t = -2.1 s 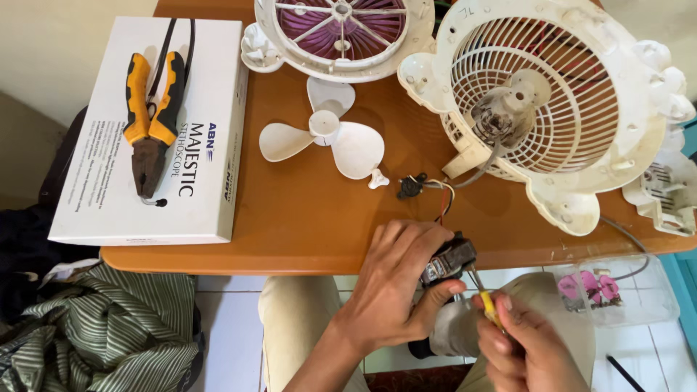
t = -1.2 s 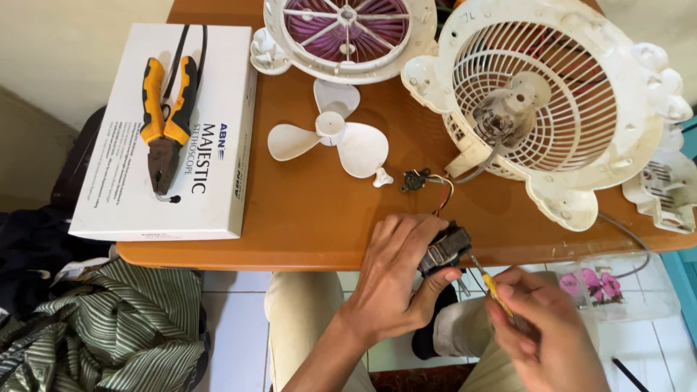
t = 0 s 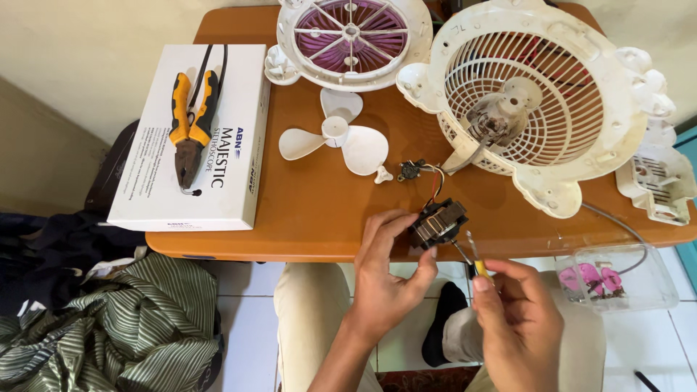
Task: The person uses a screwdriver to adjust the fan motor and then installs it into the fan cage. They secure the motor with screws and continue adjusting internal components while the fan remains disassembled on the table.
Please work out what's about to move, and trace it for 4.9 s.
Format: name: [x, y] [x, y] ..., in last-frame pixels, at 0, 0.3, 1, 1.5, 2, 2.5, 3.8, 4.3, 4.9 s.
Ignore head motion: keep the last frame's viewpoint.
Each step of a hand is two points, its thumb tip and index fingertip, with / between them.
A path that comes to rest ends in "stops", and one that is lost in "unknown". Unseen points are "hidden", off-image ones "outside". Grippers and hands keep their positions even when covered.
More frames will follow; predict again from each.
yellow tester screwdriver: [480, 269] [473, 270] [687, 362] [671, 281] [677, 289] outside [597, 367] [592, 364] [558, 365]
black fan motor: [440, 223] [436, 225] [431, 209] [424, 212] [425, 213] [439, 214] stops
long metal screw: hidden hidden hidden hidden [592, 295] [573, 300] [489, 341] [488, 335] [482, 341]
left hand: [430, 251]/[413, 215] [424, 251]/[407, 216] [425, 236]/[403, 208] [414, 238]/[389, 212] [415, 235]/[390, 210] [462, 280]/[447, 253] [499, 355]/[499, 349] [473, 337]/[475, 331] [474, 339]/[480, 338]
right hand: [479, 281]/[485, 266] [469, 282]/[476, 266] [677, 367]/outside [677, 281]/[674, 281] [694, 283]/[690, 284] outside [626, 380]/[621, 359] [622, 389]/[616, 356] [578, 378]/[580, 365]

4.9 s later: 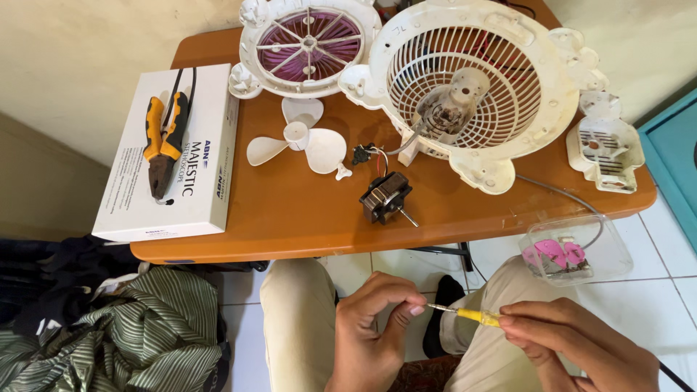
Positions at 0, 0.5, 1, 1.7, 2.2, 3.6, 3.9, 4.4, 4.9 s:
yellow tester screwdriver: [492, 320] [474, 301] [465, 290] [459, 350] [470, 345] [453, 333] [455, 335] [458, 360] [462, 362]
long metal screw: [423, 305] hidden hidden hidden [371, 330] hidden hidden [394, 301] [397, 317]
left hand: [416, 304]/[417, 301] [414, 293]/[384, 225] [373, 282]/[360, 253] [226, 317]/[221, 308] [345, 312]/[341, 300] [392, 294]/[389, 292] [428, 313]/[430, 310] [404, 302]/[402, 301] [404, 329]/[408, 321]
right hand: [510, 330]/[509, 318] [489, 320]/[482, 305] [483, 312]/[477, 298] [458, 365]/[460, 351] [462, 350]/[467, 345] [446, 337]/[448, 318] [447, 332]/[449, 307] [469, 373]/[464, 352] [479, 373]/[476, 362]

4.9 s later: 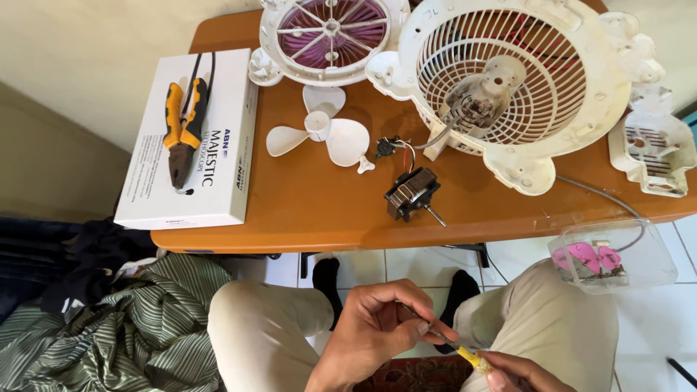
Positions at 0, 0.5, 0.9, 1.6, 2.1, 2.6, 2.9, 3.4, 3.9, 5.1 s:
yellow tester screwdriver: [476, 360] [472, 357] [470, 339] [452, 275] [448, 270] [447, 273] [447, 272] [441, 270] [439, 268] [446, 257]
long metal screw: [414, 314] [412, 320] [428, 288] [409, 222] [406, 221] [407, 218] [408, 220] [407, 223] hidden hidden
left hand: [422, 327]/[427, 319] [411, 333]/[421, 324] [431, 296]/[433, 281] [410, 233]/[428, 231] [401, 230]/[416, 242] [405, 213]/[384, 180] [403, 212]/[383, 183] [402, 216]/[383, 185] [405, 219]/[383, 187] [401, 221]/[377, 188]
right hand: [494, 373]/[490, 361] [494, 369]/[487, 359] [478, 354]/[483, 335] [456, 291]/[459, 272] [455, 288]/[457, 269] [452, 288]/[456, 270] [453, 290]/[455, 272] [449, 283]/[453, 268] [435, 275]/[452, 266] [444, 262]/[455, 249]

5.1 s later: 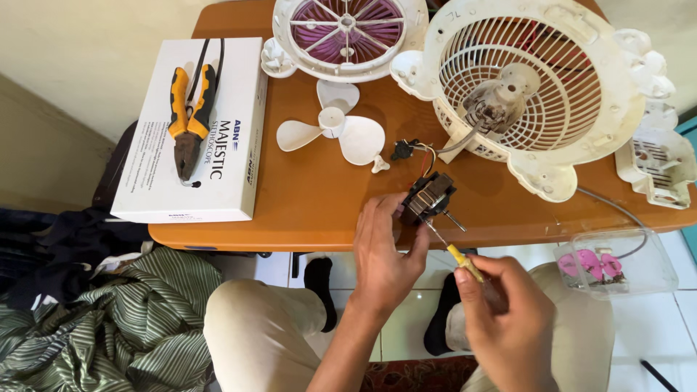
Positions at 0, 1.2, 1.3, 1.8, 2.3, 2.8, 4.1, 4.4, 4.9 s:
yellow tester screwdriver: [466, 265] [464, 261] [471, 266] [472, 265] [476, 243] [483, 263] [469, 258] [466, 239] [471, 243]
left hand: [423, 227]/[404, 193] [412, 230]/[401, 202] [414, 230]/[401, 202] [416, 229]/[400, 203] [423, 227]/[407, 209] [422, 226]/[406, 205] [422, 225]/[405, 203] [419, 217]/[401, 196] [422, 217]/[404, 197]
right hand: [465, 269]/[474, 257] [475, 274]/[472, 266] [481, 264]/[480, 258] [486, 271]/[481, 267] [477, 250]/[480, 226] [481, 267]/[491, 263] [480, 266]/[494, 296] [470, 258]/[487, 248] [493, 232]/[496, 255]

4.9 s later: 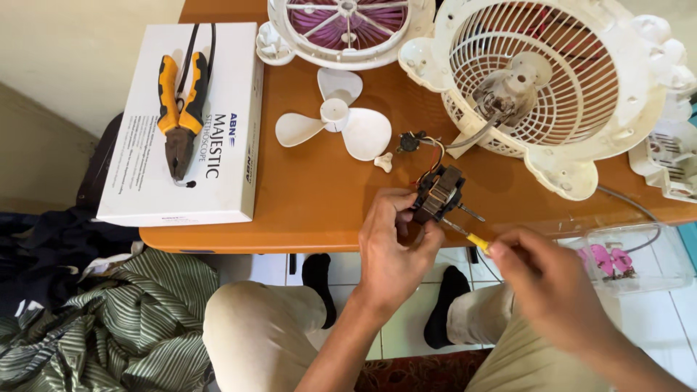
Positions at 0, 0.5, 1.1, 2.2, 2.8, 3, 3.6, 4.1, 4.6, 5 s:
yellow tester screwdriver: [480, 244] [488, 248] [487, 251] [483, 235] [478, 235] [477, 240] [483, 237] [481, 235] [507, 230] [503, 232]
black fan motor: [438, 194] [439, 192] [438, 195] [442, 189] [440, 192] [442, 191] [442, 193] [448, 190] [454, 188] [456, 187]
left hand: [430, 218]/[411, 198] [432, 218]/[412, 197] [429, 221]/[413, 199] [434, 216]/[412, 200] [435, 216]/[413, 200] [433, 219]/[414, 202] [435, 220]/[413, 207] [435, 217]/[422, 194] [421, 205]/[430, 168] [436, 202]/[432, 172]
right hand: [504, 233]/[506, 257] [498, 247]/[494, 259] [492, 250]/[485, 256] [498, 245]/[498, 249] [480, 243]/[501, 251] [491, 233]/[509, 277] [490, 252]/[500, 240] [494, 249]/[492, 269] [499, 249]/[497, 236] [498, 251]/[504, 220]

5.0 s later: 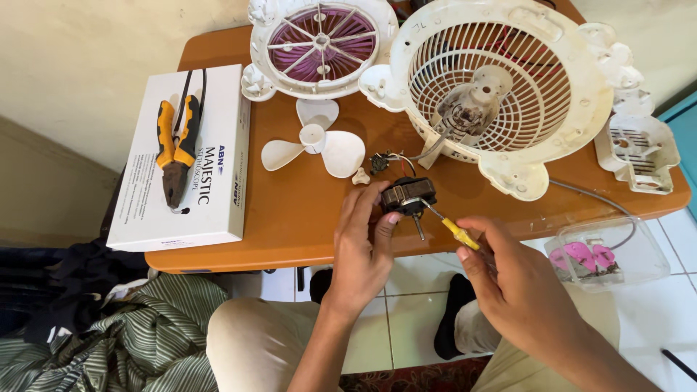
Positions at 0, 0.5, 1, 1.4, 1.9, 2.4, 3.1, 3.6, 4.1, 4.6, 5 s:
yellow tester screwdriver: [461, 234] [468, 229] [465, 235] [495, 231] [462, 195] [476, 211] [461, 202] [536, 259] outside [681, 135] [665, 150]
white vented motor cover: [638, 150] [638, 150] [638, 150] [638, 150] [638, 150] [638, 150] [638, 150] [638, 150] [638, 150] [631, 135] [634, 134]
left hand: [394, 211]/[388, 184] [393, 212]/[391, 183] [395, 213]/[387, 182] [384, 221]/[378, 178] [383, 216]/[378, 185] [368, 226]/[364, 186] [340, 223]/[317, 195] [358, 256]/[338, 219] [314, 265]/[336, 231] [327, 271]/[338, 232] [337, 241]/[334, 236]
right hand: [456, 252]/[463, 223] [467, 247]/[472, 225] [462, 251]/[461, 223] [461, 237]/[478, 240] [422, 213]/[451, 217] [438, 211]/[462, 219] [446, 205]/[458, 206] [512, 251]/[506, 245] [646, 171]/outside [605, 154]/[691, 133] [608, 155]/[655, 155]

